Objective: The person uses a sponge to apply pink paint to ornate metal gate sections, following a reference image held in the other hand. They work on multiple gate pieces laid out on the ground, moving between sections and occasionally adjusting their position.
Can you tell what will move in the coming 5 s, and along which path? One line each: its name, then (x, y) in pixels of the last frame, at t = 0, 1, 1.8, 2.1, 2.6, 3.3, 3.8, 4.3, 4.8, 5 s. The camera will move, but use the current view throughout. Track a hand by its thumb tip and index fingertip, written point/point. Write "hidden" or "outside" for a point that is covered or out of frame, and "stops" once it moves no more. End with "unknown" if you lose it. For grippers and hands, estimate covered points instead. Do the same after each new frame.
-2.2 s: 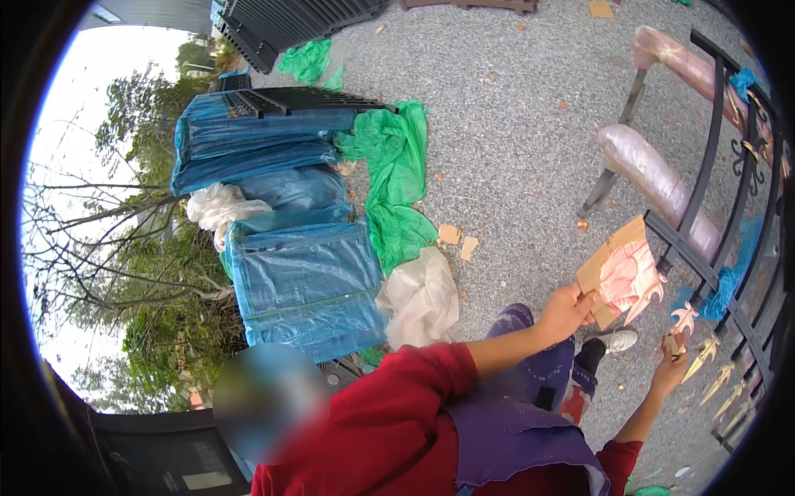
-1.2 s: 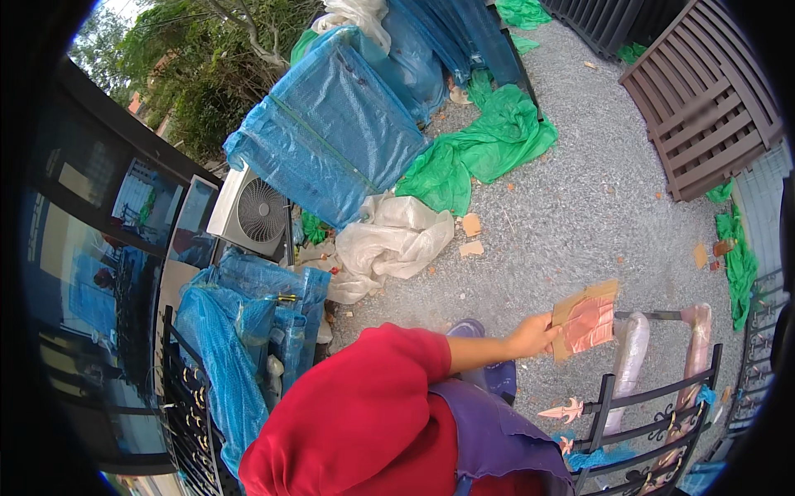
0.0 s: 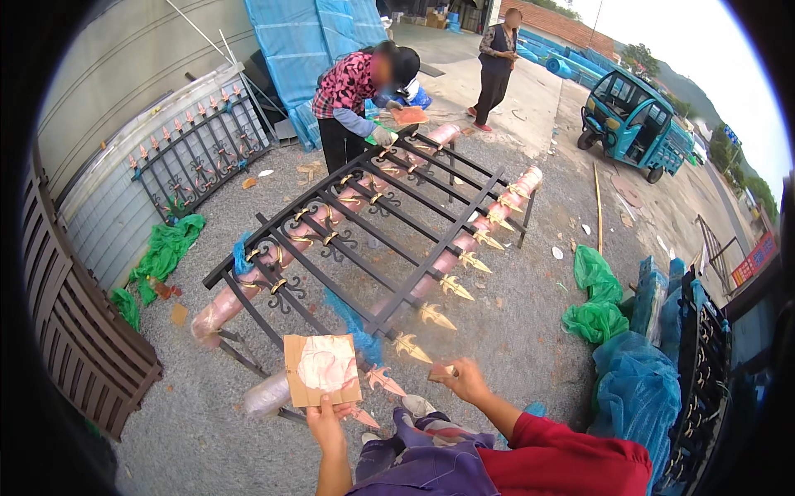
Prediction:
cardboard palette with pink paint: (322, 370) (320, 373) (457, 276) (484, 277) (445, 298) (339, 337) (335, 367) (332, 371) stops
paint-stained yellow sponge: (441, 372) (443, 377) (536, 278) (521, 271) (475, 297) (451, 324) (422, 332) (411, 339) (426, 328) (418, 335)
left hand: (323, 396)/(327, 394) (318, 399)/(322, 397) (462, 304)/(460, 307) (490, 303)/(488, 307) (453, 324)/(453, 325) (347, 359)/(351, 361) (345, 385)/(350, 389) (340, 389)/(347, 393) stops
right hand: (441, 381)/(446, 370) (438, 386)/(446, 374) (535, 286)/(534, 274) (522, 277)/(521, 268) (475, 303)/(474, 294) (450, 332)/(450, 325) (423, 338)/(421, 329) (419, 339)/(416, 333) (427, 332)/(425, 326) (423, 335)/(422, 328)

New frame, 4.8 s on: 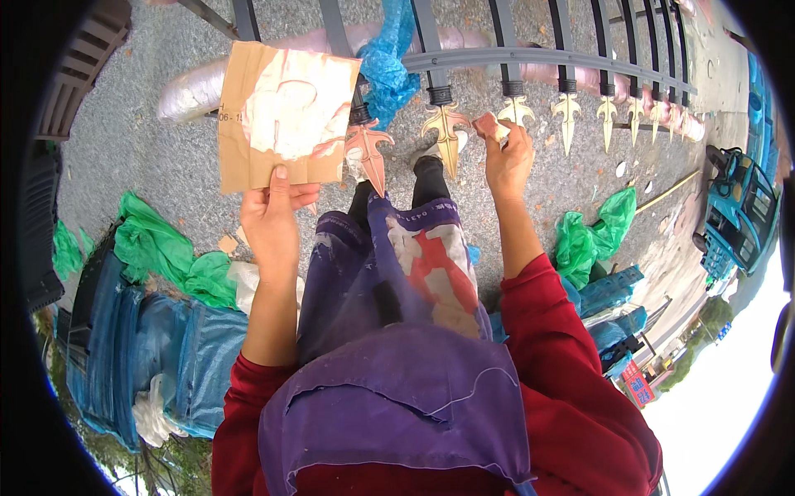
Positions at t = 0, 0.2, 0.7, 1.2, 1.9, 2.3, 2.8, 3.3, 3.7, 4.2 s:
cardboard palette with pink paint: (287, 117) (288, 114) (278, 118) (272, 116) (271, 120) (272, 126) (285, 134) (272, 126) (297, 81) (317, 74)
paint-stained yellow sponge: (491, 128) (472, 124) (471, 117) (474, 121) (437, 142) (456, 140) (456, 131) (453, 157) (486, 148) (399, 67)
left hand: (279, 164)/(291, 167) (279, 165)/(290, 165) (274, 165)/(288, 168) (271, 164)/(286, 167) (271, 170)/(282, 168) (273, 174)/(283, 170) (278, 176)/(289, 177) (268, 169)/(279, 166) (287, 125)/(297, 125) (310, 113)/(318, 115)
right hand: (486, 133)/(492, 124) (478, 131)/(485, 123) (474, 125)/(482, 113) (469, 129)/(480, 121) (439, 148)/(446, 142) (447, 146)/(457, 145) (456, 147)/(468, 147) (453, 169)/(463, 166) (479, 160)/(490, 148) (415, 82)/(417, 71)

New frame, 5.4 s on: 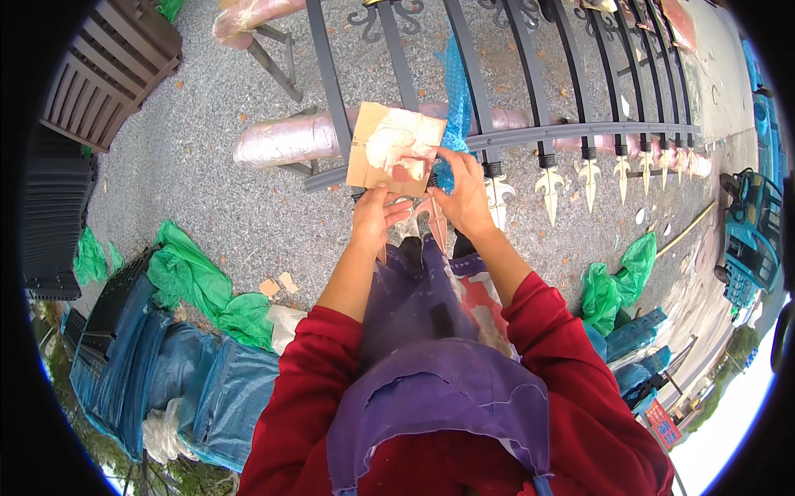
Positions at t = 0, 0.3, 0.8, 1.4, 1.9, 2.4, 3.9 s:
left hand: (378, 186)/(385, 190) (369, 216)/(371, 219) (459, 234)/(449, 246) (604, 309)/(594, 313) (652, 363)/(641, 363) (678, 364)/(674, 364) (725, 300)/(722, 304)
right hand: (432, 193)/(440, 154) (469, 211)/(487, 187) (669, 297)/(670, 288) (632, 442)/(639, 438) (651, 369)/(655, 362) (678, 370)/(677, 363) (727, 303)/(726, 300)

